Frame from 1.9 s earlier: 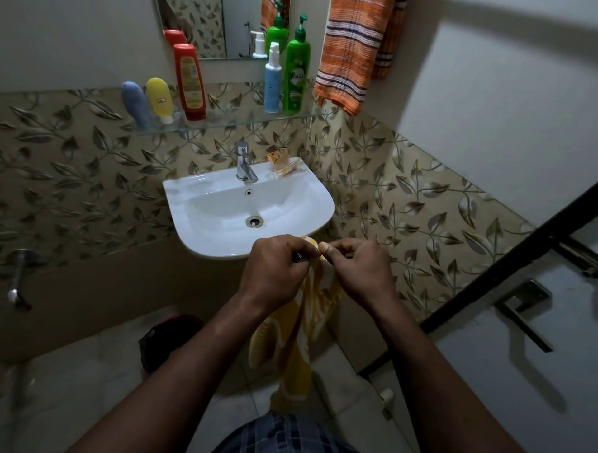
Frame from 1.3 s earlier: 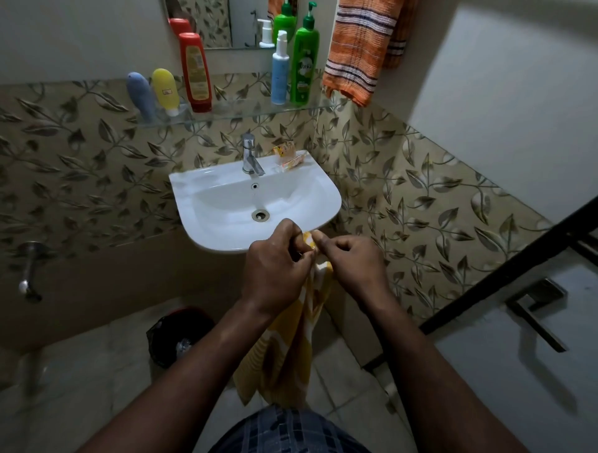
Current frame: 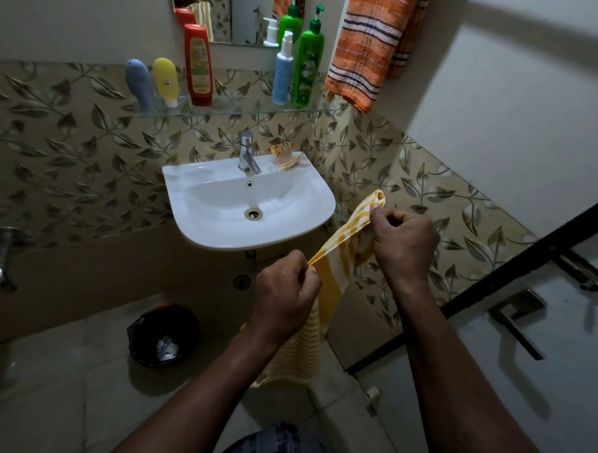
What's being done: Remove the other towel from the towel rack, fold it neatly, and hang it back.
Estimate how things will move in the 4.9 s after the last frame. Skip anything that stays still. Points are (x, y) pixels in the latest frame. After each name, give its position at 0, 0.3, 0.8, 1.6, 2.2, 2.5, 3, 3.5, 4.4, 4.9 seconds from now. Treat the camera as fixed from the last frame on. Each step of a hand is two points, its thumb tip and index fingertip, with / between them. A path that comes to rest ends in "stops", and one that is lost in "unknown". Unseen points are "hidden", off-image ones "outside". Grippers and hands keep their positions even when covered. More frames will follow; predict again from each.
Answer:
yellow and white striped towel: (322, 297) (320, 310) (315, 338) (287, 338) (296, 312) (293, 311) (281, 328) (303, 302) (276, 316) (294, 294)
left hand: (311, 268)/(303, 280) (313, 269)/(310, 262) (324, 264)/(335, 250) (315, 273)/(307, 256) (302, 269)/(299, 270) (313, 259)/(310, 261) (311, 264)/(314, 247) (286, 259)/(281, 264) (278, 249)/(277, 247) (262, 229)/(260, 238)
right hand: (377, 202)/(371, 214) (384, 203)/(378, 213) (348, 220)/(349, 221) (330, 265)/(330, 260) (364, 235)/(364, 223) (316, 268)/(318, 231) (316, 250)/(319, 244) (357, 232)/(362, 230) (327, 238)/(327, 239) (322, 228)/(323, 227)

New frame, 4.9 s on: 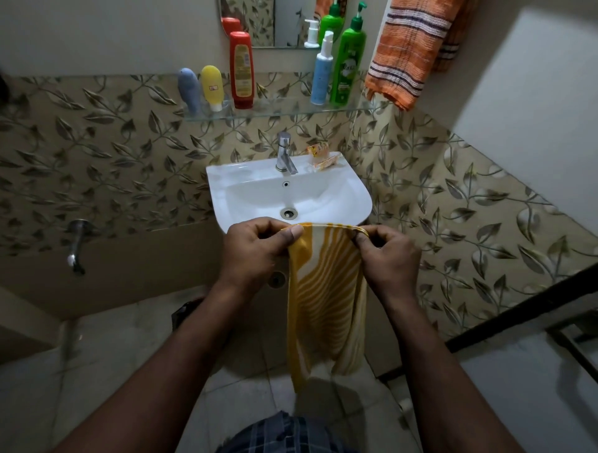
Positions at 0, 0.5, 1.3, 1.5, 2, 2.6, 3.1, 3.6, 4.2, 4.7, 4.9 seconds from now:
yellow and white striped towel: (325, 294) (321, 299) (316, 329) (325, 324) (316, 326) (300, 337) (310, 335) (299, 324) (326, 274) (339, 258) (329, 238)
left hand: (295, 229)/(293, 237) (332, 224)/(328, 230) (324, 238)/(323, 239) (322, 238)/(323, 239) (324, 240)/(325, 242) (307, 232)/(311, 243) (311, 232)/(315, 247) (315, 227)/(315, 230) (340, 151)/(328, 165) (330, 131)/(338, 138) (336, 98)/(343, 105)
right hand: (356, 229)/(357, 229) (349, 239)/(360, 223) (330, 246)/(335, 241) (330, 247)/(344, 242) (333, 249)/(341, 259) (318, 247)/(328, 252) (326, 248)/(334, 256) (325, 262)/(331, 262) (352, 238)/(359, 235) (370, 244)/(384, 238) (357, 256)/(361, 228)

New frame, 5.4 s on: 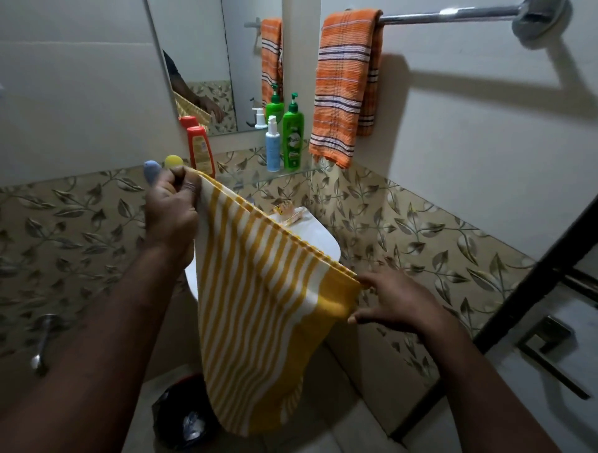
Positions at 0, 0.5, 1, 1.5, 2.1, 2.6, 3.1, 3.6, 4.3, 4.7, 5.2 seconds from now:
yellow and white striped towel: (262, 304) (272, 307) (290, 319) (289, 326) (305, 319) (306, 328) (312, 325) (329, 339) (318, 364) (309, 353) (305, 367)
left hand: (193, 169)/(203, 169) (274, 210)/(277, 214) (225, 215)/(231, 222) (217, 230)/(220, 234) (218, 243)/(218, 246) (233, 267)/(253, 257) (256, 263)/(251, 248) (313, 282)/(317, 263) (325, 287)/(321, 276) (309, 287)/(306, 280) (310, 298)/(308, 294)
right hand: (343, 315)/(351, 280) (324, 288)/(343, 257) (365, 318)/(362, 321) (389, 291)/(377, 295) (388, 256)/(387, 263) (397, 254)/(399, 265) (400, 251)/(403, 258) (345, 264)/(346, 275) (334, 288)/(322, 289) (338, 277)/(323, 285) (351, 293)/(357, 296)

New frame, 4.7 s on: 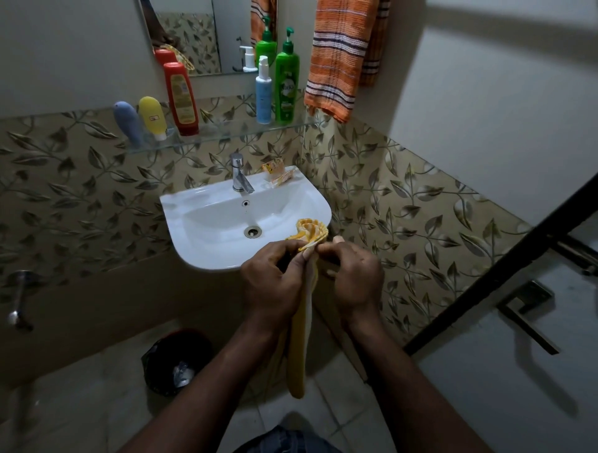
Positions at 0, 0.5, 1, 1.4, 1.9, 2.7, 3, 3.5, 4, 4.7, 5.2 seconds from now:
yellow and white striped towel: (303, 313) (297, 326) (290, 327) (288, 321) (285, 328) (278, 294) (275, 293) (289, 300) (293, 275) (289, 271) (305, 228)
left hand: (304, 247)/(301, 240) (306, 259)/(303, 254) (300, 256)/(297, 250) (298, 252)/(295, 246) (294, 256)/(294, 248) (262, 241)/(260, 239) (261, 232)/(258, 231) (250, 215)/(237, 201) (254, 192)/(257, 181) (259, 162)/(258, 157) (274, 101)/(295, 95)
right hand: (336, 238)/(319, 245) (345, 254)/(351, 258) (341, 258)/(337, 252) (339, 253)/(340, 246) (335, 262)/(339, 264) (350, 243)/(335, 248) (339, 260)/(342, 251) (339, 230)/(347, 223) (352, 211)/(353, 186) (357, 178)/(356, 173) (402, 101)/(432, 93)

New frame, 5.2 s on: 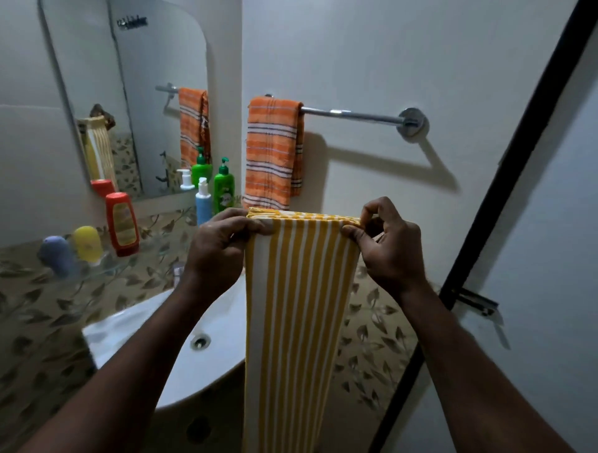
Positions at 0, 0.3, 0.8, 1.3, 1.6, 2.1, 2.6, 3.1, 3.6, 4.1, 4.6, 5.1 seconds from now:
yellow and white striped towel: (294, 336) (326, 256) (345, 184) (334, 184) (327, 194) (334, 197) (327, 210) (310, 198) (330, 198) (317, 188) (316, 186) (330, 185)
left hand: (248, 232)/(267, 229) (297, 166)/(309, 130) (330, 99)/(346, 88) (339, 101)/(327, 113) (337, 102)/(342, 103) (326, 134)/(334, 138) (321, 142)/(328, 147) (325, 124)/(332, 129) (321, 142)/(324, 146) (321, 132)/(325, 136) (321, 136)/(325, 134) (322, 124)/(325, 119)
right hand: (345, 226)/(364, 221) (401, 147)/(383, 140) (405, 93)/(389, 96) (345, 124)/(359, 116) (342, 135)/(371, 116) (341, 136)/(370, 111) (340, 133)/(369, 112) (331, 107)/(354, 102) (336, 110)/(367, 114) (324, 91)/(357, 118) (369, 142)/(388, 148) (363, 154)/(369, 146)

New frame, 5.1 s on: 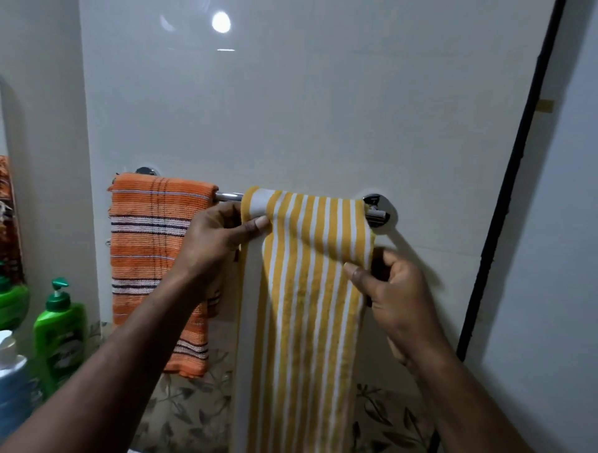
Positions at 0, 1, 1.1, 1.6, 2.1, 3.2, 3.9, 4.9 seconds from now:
yellow and white striped towel: (301, 322) (314, 328) (312, 321) (271, 334) (283, 311) (280, 303) (287, 297) (286, 291)
left hand: (266, 223)/(263, 212) (262, 199)/(233, 175) (258, 222)/(227, 207) (256, 228)/(259, 229) (264, 194)/(242, 195) (251, 214)/(253, 211) (257, 190)/(250, 169) (248, 231)/(253, 185)
right hand: (344, 266)/(349, 252) (339, 207)/(369, 197) (338, 207)/(368, 200) (343, 234)/(373, 230) (340, 190)/(365, 179) (339, 202)/(359, 205) (343, 187)/(362, 181) (332, 216)/(349, 202)

